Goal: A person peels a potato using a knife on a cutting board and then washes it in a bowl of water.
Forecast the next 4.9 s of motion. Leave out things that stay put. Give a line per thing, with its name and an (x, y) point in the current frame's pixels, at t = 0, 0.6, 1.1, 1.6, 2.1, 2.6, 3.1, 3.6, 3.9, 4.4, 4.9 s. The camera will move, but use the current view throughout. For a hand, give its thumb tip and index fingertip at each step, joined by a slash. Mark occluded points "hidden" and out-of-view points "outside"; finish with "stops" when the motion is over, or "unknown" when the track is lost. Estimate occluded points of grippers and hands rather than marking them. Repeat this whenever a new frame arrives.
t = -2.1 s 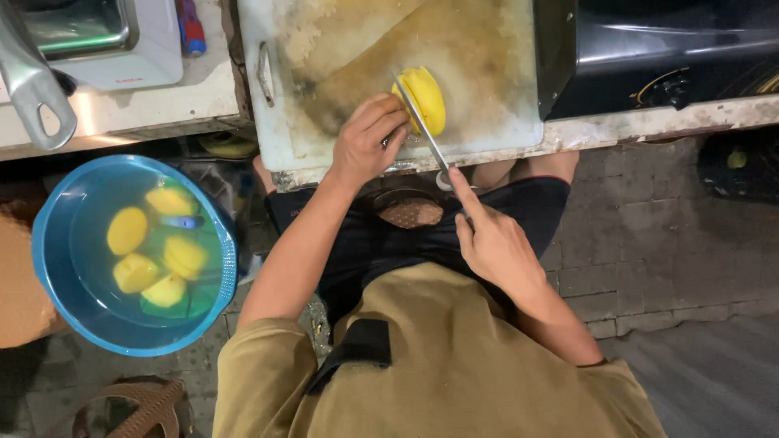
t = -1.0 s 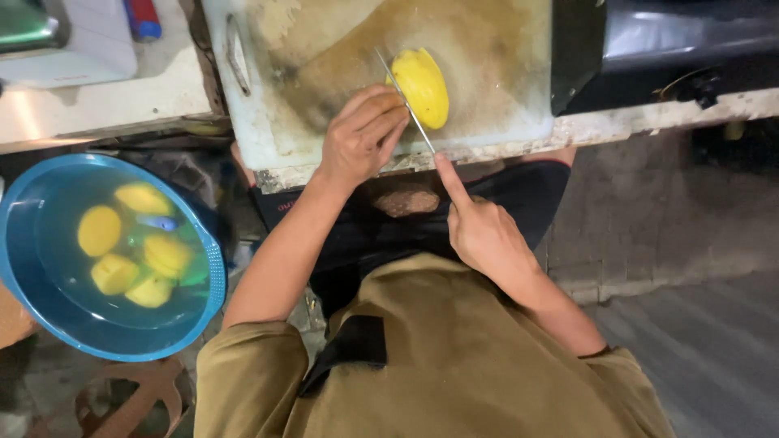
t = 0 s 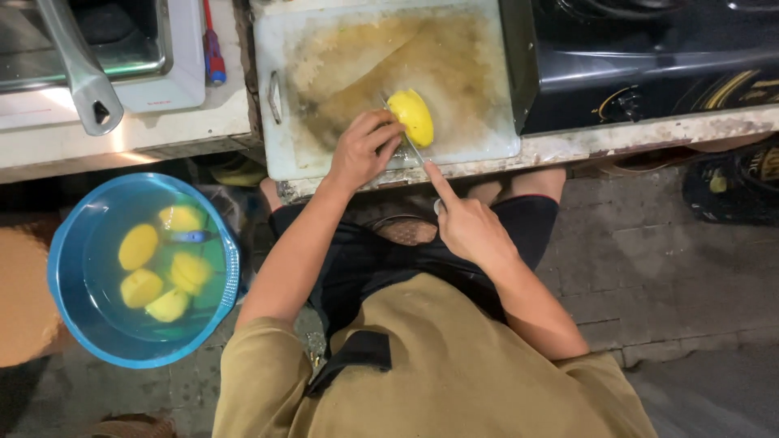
kitchen knife: (414, 148) (506, 207) (475, 144) (439, 135) (445, 133) (453, 135) (456, 119) (459, 122) (454, 127) (462, 127) (462, 129)
peeled yellow potato: (409, 118) (410, 115) (412, 128) (410, 133) (409, 134) (374, 133) (147, 279) (181, 274) (190, 274) (198, 270) (210, 260)
left hand: (399, 135)/(403, 132) (393, 134)/(410, 99) (421, 153)/(411, 112) (425, 149)/(402, 108) (421, 161)/(397, 105) (391, 148)/(363, 114) (166, 272)/(137, 282) (201, 274)/(170, 280) (216, 269)/(185, 277) (223, 272)/(190, 269) (234, 263)/(205, 262)
right hand: (445, 209)/(426, 164) (554, 274)/(536, 225) (488, 209)/(492, 162) (462, 199)/(450, 159) (465, 203)/(458, 159) (466, 196)/(474, 154) (472, 181)/(482, 135) (474, 187)/(485, 140) (471, 192)/(479, 146) (479, 193)/(487, 146) (479, 195)/(489, 150)

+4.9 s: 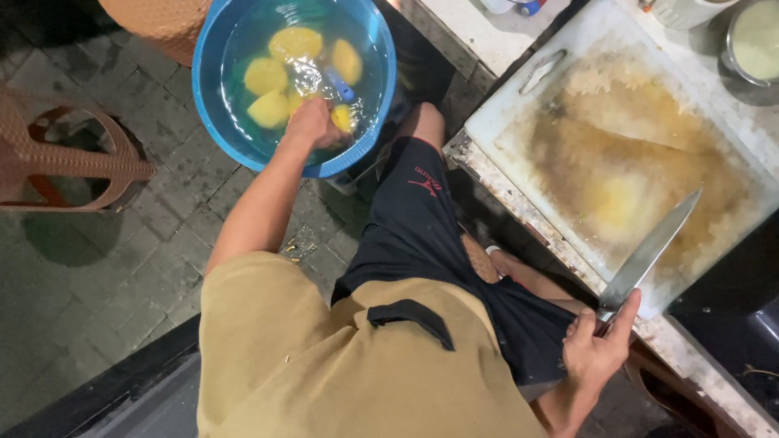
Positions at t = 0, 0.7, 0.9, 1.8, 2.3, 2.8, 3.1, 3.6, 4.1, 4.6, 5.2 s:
peeled yellow potato: (340, 119) (339, 112) (325, 106) (343, 115) (337, 105) (342, 104) (337, 113) stops
peeled yellow potato: (346, 61) (346, 61) (346, 61) (346, 61) (346, 61) (346, 61) (346, 61) (346, 61) (332, 86) (288, 21) (287, 26)
left hand: (354, 141)/(332, 114) (348, 134)/(332, 97) (335, 130)/(313, 90) (327, 127)/(329, 114) (347, 123)/(330, 92) (339, 124)/(327, 101) (309, 39)/(314, 40) (355, 59)/(337, 51) (348, 76)/(327, 31) (303, 57)/(283, 4) (302, 51)/(278, 4)
right hand: (591, 313)/(641, 295) (595, 314)/(645, 292) (597, 312)/(647, 291) (587, 310)/(637, 289) (589, 309)/(638, 285) (586, 308)/(634, 284) (586, 305)/(632, 278) (588, 297)/(633, 279) (593, 306)/(634, 281) (603, 307)/(645, 293) (592, 301)/(637, 286)

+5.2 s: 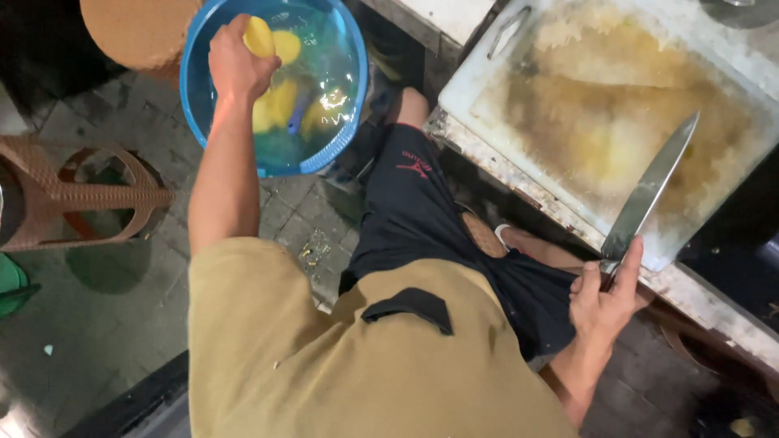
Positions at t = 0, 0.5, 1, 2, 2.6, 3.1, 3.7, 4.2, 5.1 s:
kitchen knife: (643, 197) (651, 196) (649, 203) (651, 171) (641, 148) (638, 181) (656, 222) (655, 180) (648, 154)
peeled yellow potato: (258, 38) (449, 56) (619, 158) (647, 146) (644, 143) (639, 165) (633, 163) (645, 155) (642, 157)
left hand: (276, 59)/(246, 18) (452, 87)/(437, 24) (621, 167)/(607, 121) (611, 177)/(635, 158) (613, 175)/(631, 157) (607, 188)/(635, 173) (602, 182)/(622, 170) (609, 181)/(628, 166) (607, 181)/(636, 166)
right hand: (595, 263)/(641, 240) (603, 258)/(643, 235) (616, 261)/(649, 231) (630, 258)/(650, 214) (618, 229)/(639, 189) (602, 260)/(629, 217) (607, 301)/(645, 264) (630, 264)/(650, 222) (613, 237)/(639, 193)

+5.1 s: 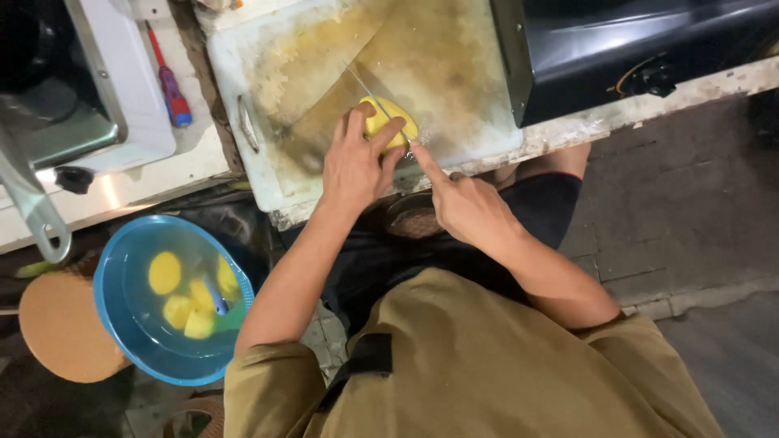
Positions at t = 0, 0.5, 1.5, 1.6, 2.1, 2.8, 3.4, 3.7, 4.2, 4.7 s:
kitchen knife: (388, 118) (470, 206) (381, 108) (376, 102) (397, 140) (429, 171) (389, 125) (374, 105) (393, 143) (471, 216)
peeled yellow potato: (388, 123) (390, 126) (384, 112) (383, 109) (386, 121) (384, 127) (381, 111) (382, 108) (386, 122) (386, 126)
left hand: (401, 149)/(400, 124) (399, 150)/(393, 131) (396, 138)/(388, 124) (396, 137)/(387, 122) (397, 146)/(394, 128) (392, 148)/(384, 137) (395, 142)/(387, 129) (396, 140)/(386, 126) (393, 148)/(386, 131) (390, 152)/(385, 139)
right hand: (438, 188)/(417, 144) (526, 286)/(505, 236) (430, 178)/(406, 138) (420, 167)/(399, 126) (442, 207)/(421, 163) (467, 248)/(457, 196) (439, 201)/(416, 160) (419, 173)/(393, 133) (442, 211)/(417, 169) (509, 288)/(501, 228)

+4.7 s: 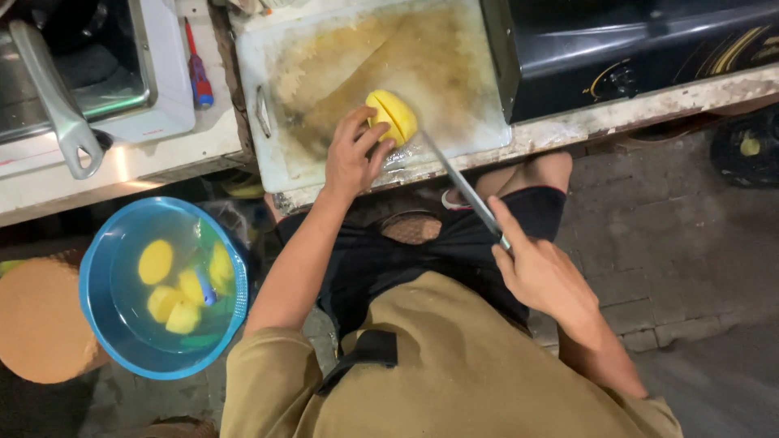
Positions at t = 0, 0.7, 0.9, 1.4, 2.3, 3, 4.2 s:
kitchen knife: (465, 189) (409, 145) (400, 132) (383, 113) (450, 181) (399, 140) (423, 174)
peeled yellow potato: (391, 117) (387, 110) (387, 103) (384, 99) (389, 114) (386, 110) (383, 106)
right hand: (500, 254)/(492, 201) (441, 203)/(446, 193) (434, 188)/(441, 185) (413, 167)/(419, 164) (487, 247)/(494, 240) (437, 195)/(442, 189) (457, 236)/(462, 219)

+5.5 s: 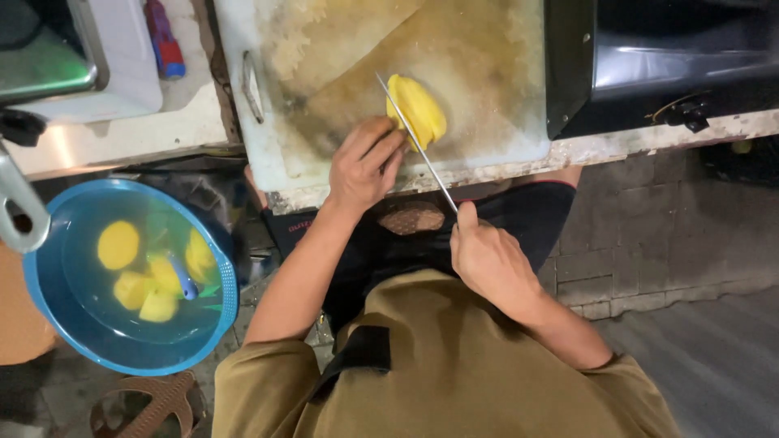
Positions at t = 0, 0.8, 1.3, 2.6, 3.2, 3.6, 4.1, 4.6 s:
kitchen knife: (424, 155) (409, 137) (453, 206) (416, 153) (414, 140) (479, 224) (505, 178) (454, 168)
peeled yellow potato: (416, 111) (416, 108) (419, 121) (419, 108) (413, 109) (422, 113) (415, 133) (424, 141)
left hand: (405, 143)/(406, 138) (405, 141)/(407, 136) (403, 148)/(408, 136) (408, 142)/(407, 135) (401, 142)/(408, 130) (410, 143)/(408, 122) (404, 154)/(432, 112) (443, 163)/(408, 112)
right hand: (459, 229)/(464, 226) (442, 208)/(446, 187) (496, 281)/(497, 262) (454, 222)/(457, 211) (445, 210)/(454, 195) (530, 297)/(528, 278) (513, 249)/(523, 247) (458, 231)/(465, 226)

